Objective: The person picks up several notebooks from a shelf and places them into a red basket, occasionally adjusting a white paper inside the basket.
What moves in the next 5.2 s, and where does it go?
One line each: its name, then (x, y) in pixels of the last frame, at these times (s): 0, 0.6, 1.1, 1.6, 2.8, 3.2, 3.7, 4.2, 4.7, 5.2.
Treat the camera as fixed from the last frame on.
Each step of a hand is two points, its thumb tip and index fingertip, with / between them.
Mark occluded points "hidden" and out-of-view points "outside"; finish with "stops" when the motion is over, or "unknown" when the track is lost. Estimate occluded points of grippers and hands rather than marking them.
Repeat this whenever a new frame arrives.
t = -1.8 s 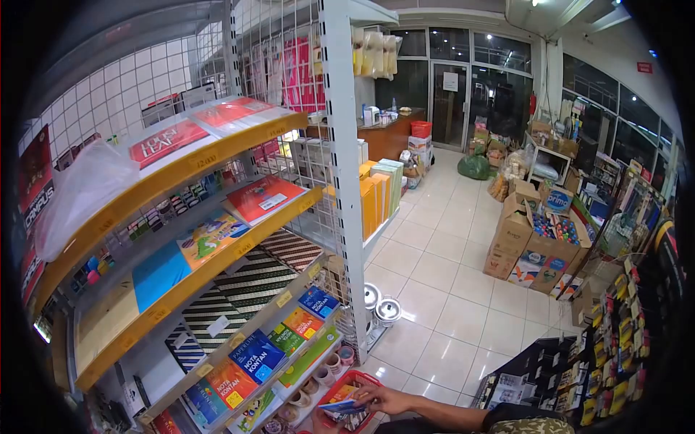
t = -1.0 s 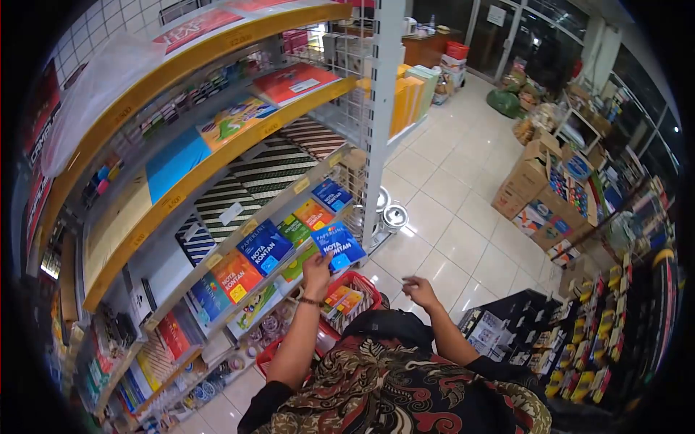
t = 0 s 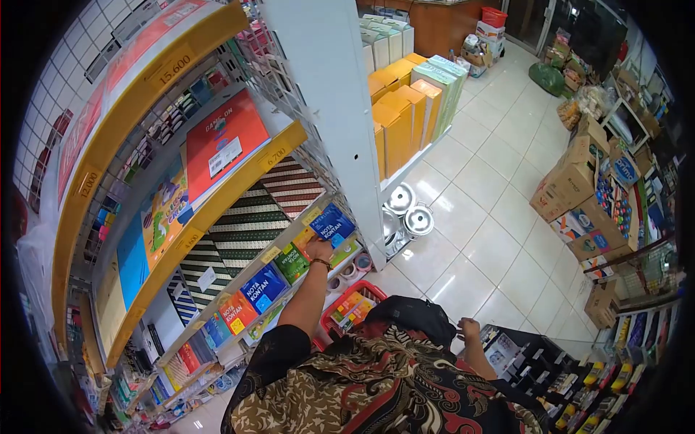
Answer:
left hand: (329, 238)/(324, 234) (333, 236)/(325, 233) (346, 226)/(327, 207) unknown
right hand: (460, 320)/(460, 318) (457, 309)/(455, 309) (461, 303)/(460, 302) (466, 312)/(463, 312) (464, 313)/(463, 309) (462, 313)/(462, 309) (462, 312)/(459, 308) (456, 325)/(453, 321) (450, 348)/(446, 344) (427, 391)/(428, 387)

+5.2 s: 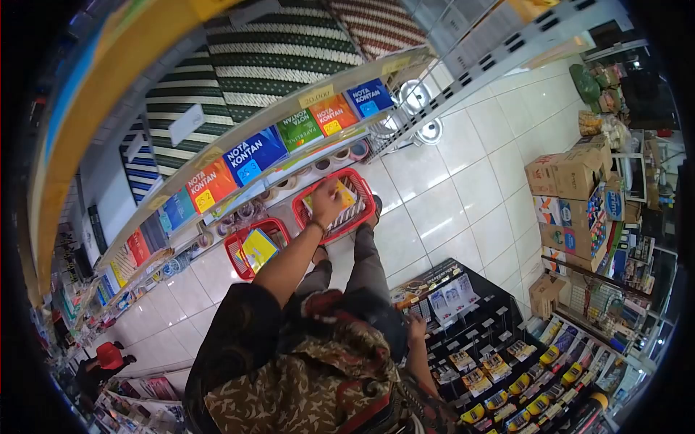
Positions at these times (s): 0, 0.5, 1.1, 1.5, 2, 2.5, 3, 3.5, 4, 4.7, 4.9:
small orange Nota Kontan notebook: (330, 188) (330, 188) (331, 187) (334, 188) (333, 213) (325, 106) (327, 111) (324, 117) stops
left hand: (340, 191)/(336, 178) (311, 293)/(312, 297) (306, 305)/(307, 305) (306, 308)/(307, 309) (326, 230)/(317, 217) (321, 112)/(300, 93) (327, 113)/(317, 88) (337, 130)/(331, 113) (316, 292)/(315, 307) (333, 293)/(331, 305) (339, 295)/(336, 304)
right hand: (408, 315)/(407, 311) (369, 274)/(373, 277) (327, 188)/(330, 192) (326, 190)/(327, 194) (349, 214)/(351, 212) (366, 193)/(365, 185) (369, 229)/(369, 223) (349, 256)/(351, 253) (337, 212)/(341, 208) (317, 186)/(317, 190) (326, 189)/(326, 193)

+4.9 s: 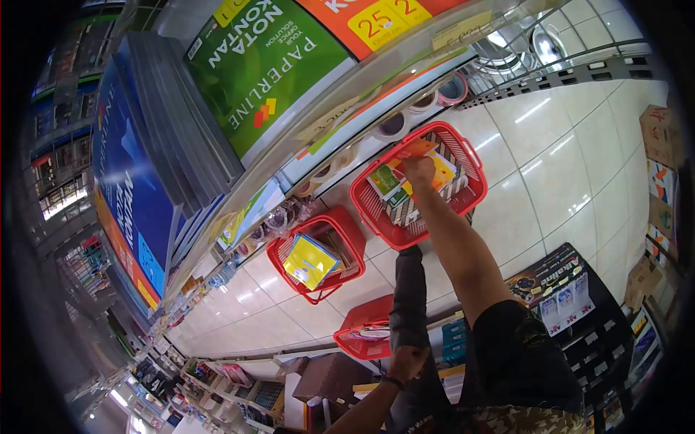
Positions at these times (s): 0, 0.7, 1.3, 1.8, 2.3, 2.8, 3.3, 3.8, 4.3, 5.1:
small orange Nota Kontan notebook: (413, 153) hidden outside outside outside outside outside stops
small orange Nota Kontan notebook: hidden (405, 162) (405, 162) (405, 162) (405, 162) (405, 162) (405, 162) (408, 157) (411, 158) (514, 189)
left hand: (428, 350)/(423, 360) (419, 345)/(413, 342) (416, 351)/(414, 349) (429, 340)/(418, 337) (440, 338)/(420, 323) (432, 343)/(419, 334) (434, 347)/(422, 339) (435, 346)/(423, 339) (434, 345)/(422, 338) (431, 344)/(419, 335)

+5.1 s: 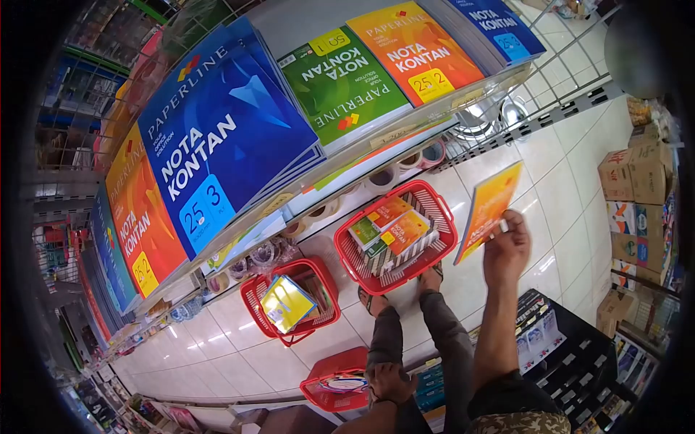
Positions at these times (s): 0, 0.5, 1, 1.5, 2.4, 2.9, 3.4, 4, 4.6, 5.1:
small orange Nota Kontan notebook: (489, 210) (403, 40) (411, 52) (417, 56) (416, 57) (419, 67) (417, 71) (429, 61) stops
right hand: (495, 231)/(503, 213) (481, 61)/(474, 23) (349, 40)/(368, 12) (361, 43)/(384, 16) (371, 45)/outside (381, 60)/(406, 35) (383, 54)/(395, 34) (391, 236)/(390, 229) (382, 206)/(383, 209) (391, 217)/(391, 214)

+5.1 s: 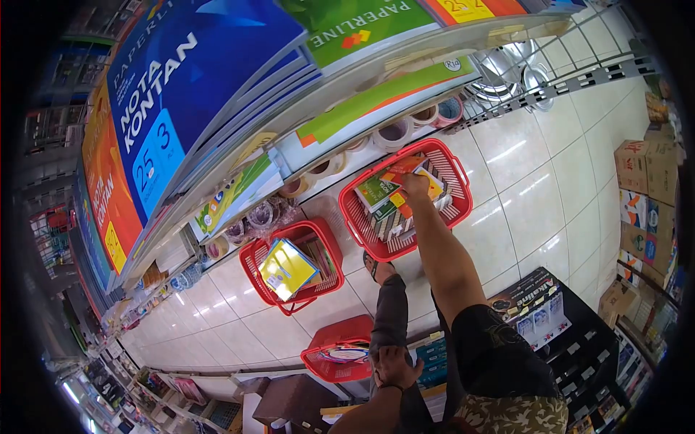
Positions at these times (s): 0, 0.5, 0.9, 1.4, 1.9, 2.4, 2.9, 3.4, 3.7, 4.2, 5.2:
small orange Nota Kontan notebook: (403, 169) (452, 266) (541, 306) outside outside outside outside outside stops
left hand: (418, 361)/(404, 354) (405, 342)/(398, 331) (437, 301)/(442, 284) outside outside outside outside (313, 11)/(193, 5) (315, 36)/outside outside (552, 377)/(537, 369)
right hand: (401, 177)/(402, 175) (466, 269)/(463, 265) (506, 320)/(509, 300) (565, 353)/(568, 336) (550, 378)/(552, 368) (595, 346)/(594, 333) (560, 372)/(560, 359) (484, 389)/(482, 375) (487, 382)/(485, 369) (549, 393)/(543, 385) unknown

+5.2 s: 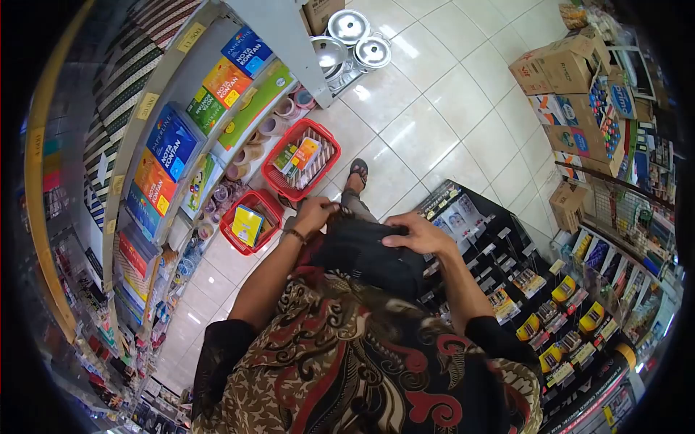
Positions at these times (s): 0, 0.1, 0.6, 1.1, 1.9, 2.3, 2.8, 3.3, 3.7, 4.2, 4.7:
small orange Nota Kontan notebook: (305, 153) (305, 153) (305, 153) (305, 153) (311, 167) (315, 177) (267, 211) (224, 91) (233, 85) (232, 84) (225, 82)
left hand: (339, 215)/(335, 214) (329, 204)/(323, 207) (263, 251)/(256, 254) (262, 281)/(262, 278) (305, 163)/(306, 169) (317, 194)/(321, 191) (255, 231)/(254, 212) (219, 100)/(216, 95) (225, 91)/(216, 94) (229, 90)/(220, 96) (238, 117)/(233, 117)
right hand: (383, 244)/(384, 237) (390, 245)/(389, 238) (369, 237)/(366, 228) (333, 270)/(338, 254) (386, 246)/(388, 248) (354, 233)/(358, 227) (282, 211)/(280, 193) (341, 176)/(353, 149) (427, 201)/(431, 196) (430, 197)/(431, 194) (416, 204)/(416, 203)

